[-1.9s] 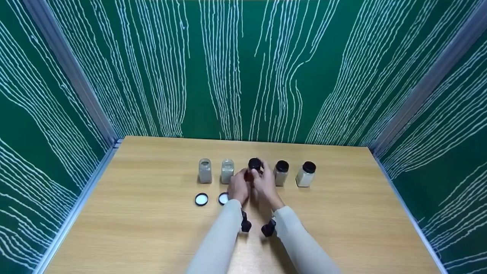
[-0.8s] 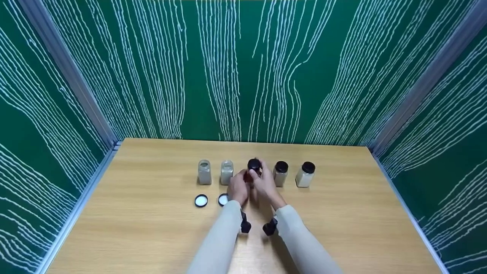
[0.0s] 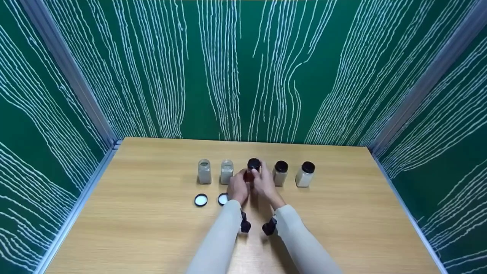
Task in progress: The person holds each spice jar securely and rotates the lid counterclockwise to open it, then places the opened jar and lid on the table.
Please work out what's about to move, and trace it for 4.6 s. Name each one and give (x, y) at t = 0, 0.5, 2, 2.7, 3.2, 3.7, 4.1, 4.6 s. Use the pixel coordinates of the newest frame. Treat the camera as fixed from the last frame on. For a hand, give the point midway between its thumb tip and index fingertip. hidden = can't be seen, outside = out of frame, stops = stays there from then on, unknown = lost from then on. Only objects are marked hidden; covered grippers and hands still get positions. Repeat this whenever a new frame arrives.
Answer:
black jar lid with white liner: (253, 164) (254, 164) (254, 161) (256, 159) (257, 159) (259, 159) (262, 157) (262, 161)

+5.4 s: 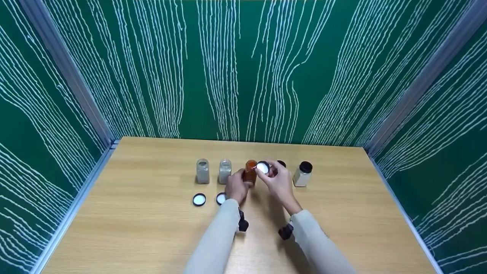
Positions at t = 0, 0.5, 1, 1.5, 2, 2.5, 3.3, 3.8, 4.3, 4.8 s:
black jar lid with white liner: (263, 168) (265, 176) (265, 183) (263, 186) (260, 190) (259, 196) (253, 202) (250, 202) stops
right hand: (270, 165) (272, 173) (272, 181) (270, 185) (267, 187) (266, 194) (259, 201) (257, 203) stops

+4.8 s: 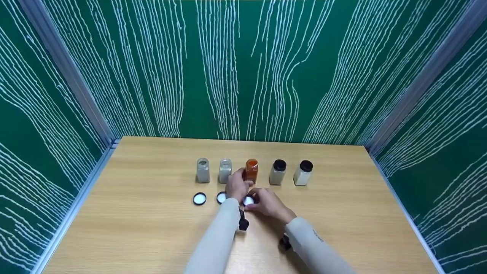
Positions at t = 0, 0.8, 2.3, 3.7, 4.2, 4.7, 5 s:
left hand: (260, 174) (260, 174) (260, 174) (256, 167) (261, 171) (271, 176) (278, 178)
right hand: (255, 201) (256, 201) (270, 194) (303, 184) (306, 184) stops

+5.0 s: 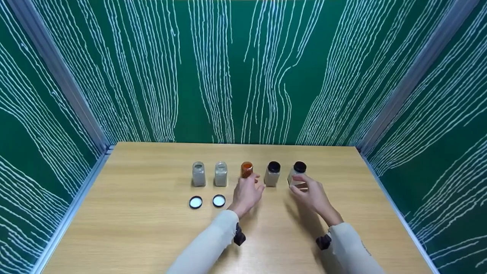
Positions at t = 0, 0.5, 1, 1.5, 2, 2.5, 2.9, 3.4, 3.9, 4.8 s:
left hand: (273, 179) (279, 176) (279, 175) (279, 174) (282, 174) (281, 176) stops
right hand: (301, 181) (296, 175) (292, 171) (289, 168) (288, 167) (286, 164) (285, 165) stops

